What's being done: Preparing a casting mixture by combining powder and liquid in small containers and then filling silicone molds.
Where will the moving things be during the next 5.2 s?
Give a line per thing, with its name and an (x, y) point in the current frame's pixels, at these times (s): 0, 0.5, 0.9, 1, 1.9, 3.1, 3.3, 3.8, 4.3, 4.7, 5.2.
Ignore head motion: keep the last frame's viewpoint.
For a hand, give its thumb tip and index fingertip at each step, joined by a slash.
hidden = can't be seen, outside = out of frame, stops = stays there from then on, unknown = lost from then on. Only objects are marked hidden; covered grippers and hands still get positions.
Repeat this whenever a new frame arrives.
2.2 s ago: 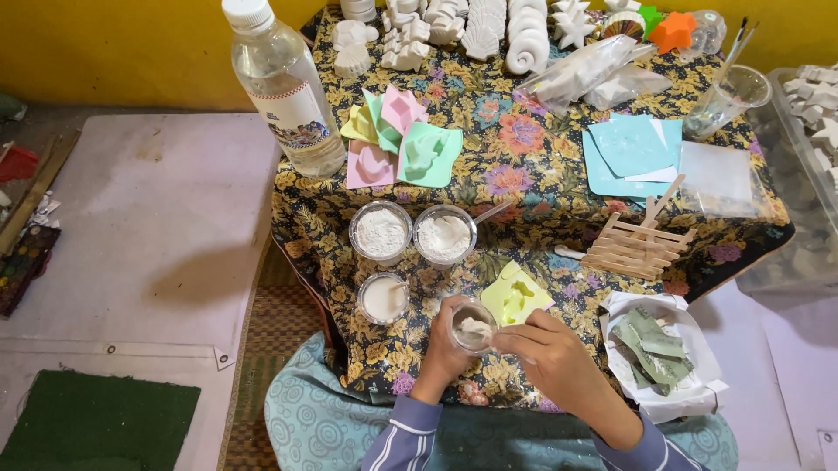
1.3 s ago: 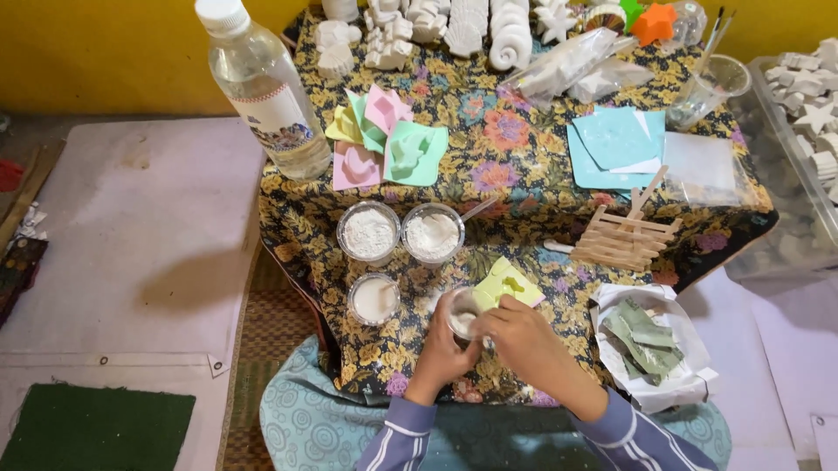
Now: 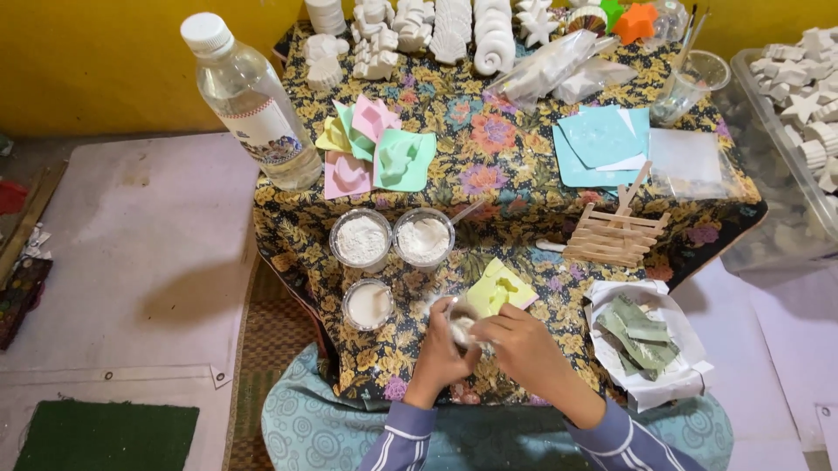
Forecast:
small clear plastic mixing cup: (462, 323) (479, 330) (458, 319) (455, 321) (446, 313) (449, 319) (455, 324) (466, 324) stops
plaster-coated plastic stirring spoon: (470, 331) (504, 335) (480, 324) (463, 332) (462, 331) (462, 331) (459, 330) (478, 317) (476, 331) (476, 329) (472, 321)
left hand: (478, 347)/(458, 298) (479, 344)/(469, 302) (476, 334)/(454, 292) (479, 338)/(451, 292) (467, 325)/(434, 287) (472, 329)/(448, 292) (476, 338)/(457, 295) (482, 346)/(464, 300) (485, 346)/(465, 302) (485, 343)/(463, 297) (483, 348)/(467, 304)
right hand: (498, 341)/(476, 337) (502, 334)/(490, 331) (502, 345)/(487, 339) (479, 342)/(468, 335) (482, 206)/(463, 212) (483, 342)/(461, 306) (472, 344)/(463, 338) (489, 334)/(486, 330) (485, 333)/(488, 337) (491, 335)/(490, 333) (490, 329)/(482, 330)

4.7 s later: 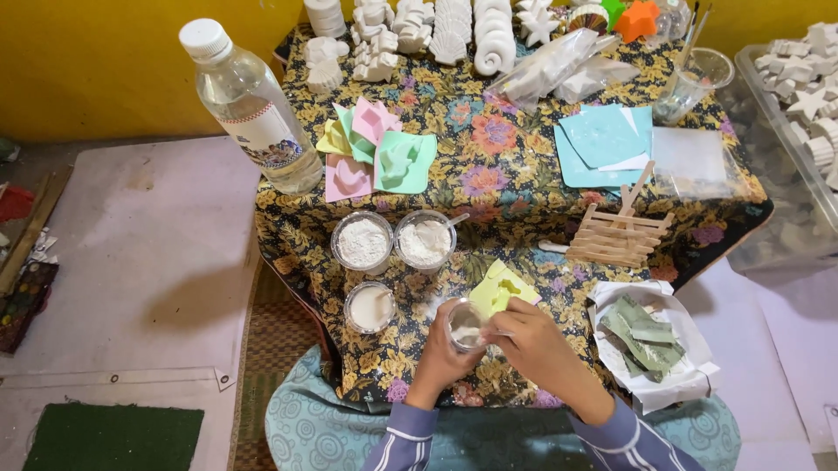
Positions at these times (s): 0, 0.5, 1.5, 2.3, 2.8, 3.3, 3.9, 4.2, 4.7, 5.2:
plaster-coated plastic stirring spoon: (477, 332) (472, 324) (481, 333) (479, 333) (466, 338) (474, 336) (472, 332) (466, 335) (472, 337) (464, 320)
left hand: (486, 345)/(464, 300) (484, 350)/(468, 307) (491, 347)/(469, 309) (488, 351)/(474, 309) (488, 353)/(468, 306) (491, 357)/(473, 308) (488, 346)/(467, 300) (491, 346)/(454, 309) (489, 350)/(452, 308) (476, 327)/(450, 300)
right hand: (492, 338)/(491, 336) (490, 332)/(482, 333) (499, 340)/(491, 338) (499, 340)/(481, 329) (490, 336)/(487, 336) (491, 348)/(482, 342) (487, 339)/(486, 338) (487, 346)/(480, 341) (490, 348)/(488, 350) (479, 326)/(476, 329)

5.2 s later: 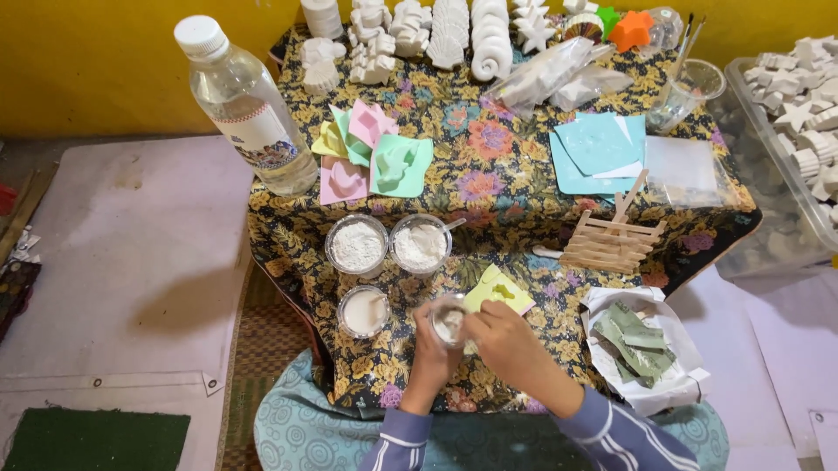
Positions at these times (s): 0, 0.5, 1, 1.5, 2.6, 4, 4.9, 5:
small clear plastic mixing cup: (450, 323) (462, 332) stops
plaster-coated plastic stirring spoon: (460, 322) (471, 327) (469, 324) (468, 333) (468, 323) (487, 327) (469, 331) (471, 322)
left hand: (472, 329)/(446, 301) (478, 353)/(453, 307) (476, 347)/(456, 303) stops
right hand: (475, 328)/(472, 331) (490, 340)/(481, 339) (483, 339)/(475, 331) (488, 342)/(487, 341) (484, 336)/(479, 332) (486, 331)/(491, 332) (482, 337)/(474, 335) (481, 335)/(477, 333)

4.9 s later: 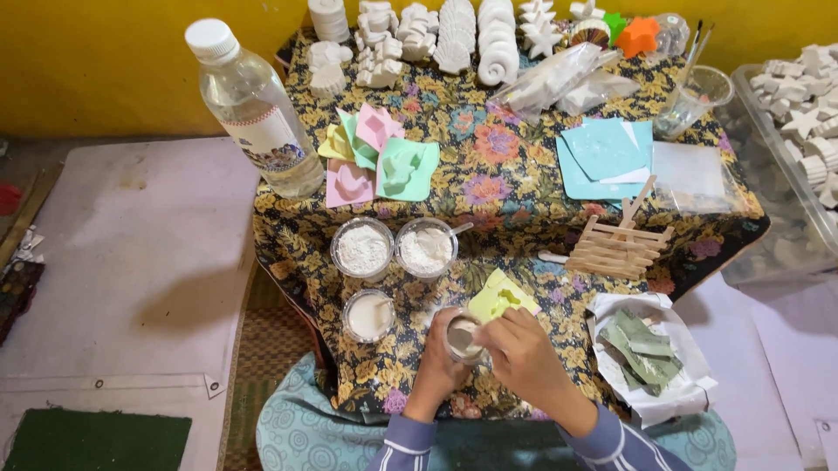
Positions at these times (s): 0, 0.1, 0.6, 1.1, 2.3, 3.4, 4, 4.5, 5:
small clear plastic mixing cup: (465, 338) (467, 335) (455, 326) (452, 321) (456, 322) (456, 329) (459, 333) (460, 337) (464, 339)
clear plastic powder spoon: (460, 229) (460, 229) (460, 229) (447, 225) hidden (472, 256) stops
left hand: (482, 356)/(465, 311) (477, 352)/(461, 307) (485, 346)/(451, 298) (471, 342)/(439, 300) (479, 341)/(443, 299) (489, 349)/(457, 305) (482, 349)/(459, 307) stops
right hand: (488, 342)/(480, 340) (487, 339)/(483, 338) (481, 350)/(474, 289) (457, 214)/(447, 222) (512, 302)/(502, 308) (478, 354)/(459, 334) (495, 346)/(468, 342) (491, 345)/(473, 354) (491, 346)/(476, 351)

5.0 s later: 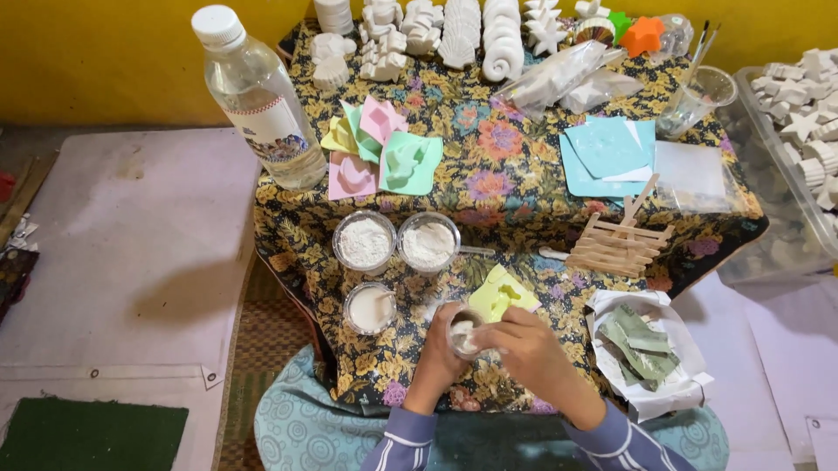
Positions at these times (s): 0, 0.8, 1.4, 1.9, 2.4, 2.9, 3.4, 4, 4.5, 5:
small clear plastic mixing cup: (466, 334) (466, 325) (467, 332) (465, 331) (462, 329) (465, 330) (465, 329) (462, 329) (466, 334) (482, 346)
plaster-coated plastic stirring spoon: (469, 331) (474, 335) (478, 329) (472, 322) (464, 330) (470, 333) (480, 327) (472, 327) (477, 332) (506, 348)
left hand: (486, 346)/(465, 305) (486, 349)/(461, 299) (488, 349)/(470, 311) (484, 349)/(463, 305) (478, 345)/(462, 299) (480, 348)/(465, 302) (486, 345)/(465, 302) (483, 342)/(460, 301) (482, 354)/(458, 303) (487, 342)/(479, 317)
right hand: (495, 340)/(480, 344) (503, 345)/(484, 335) (501, 340)/(487, 333) (494, 340)/(482, 336) (488, 334)/(475, 328) (490, 347)/(479, 335) (499, 346)/(488, 339) (493, 343)/(481, 337) (512, 358)/(488, 344) (504, 348)/(498, 347)

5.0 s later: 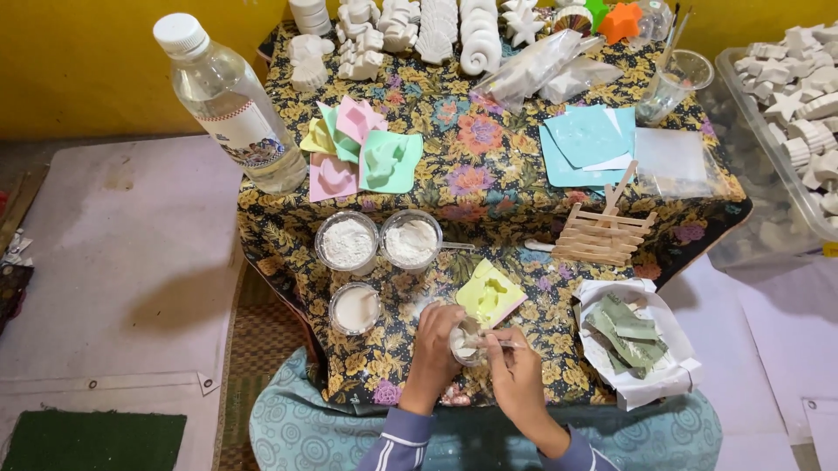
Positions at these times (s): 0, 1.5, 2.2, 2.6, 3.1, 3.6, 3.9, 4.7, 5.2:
small clear plastic mixing cup: (467, 341) (464, 327) (440, 315) stops
plaster-coated plastic stirring spoon: (492, 343) (498, 326) (538, 291) (536, 287) (528, 281) (522, 289) (520, 292) (511, 282) (506, 286)
left hand: (473, 337)/(462, 313) (475, 345)/(453, 299) (465, 381)/(442, 367) (483, 327)/(491, 328) (482, 320)/(478, 311) (497, 325)/(494, 310) (497, 325)/(491, 306) (495, 323)/(492, 306) (491, 318)/(507, 327)
right hand: (488, 342)/(483, 342) (525, 324)/(514, 322) (572, 282)/(561, 280) (564, 271)/(552, 274) (541, 267)/(533, 264) (529, 281)/(525, 275) (529, 282)/(523, 278) (524, 281)/(513, 270) (517, 286)/(511, 280)

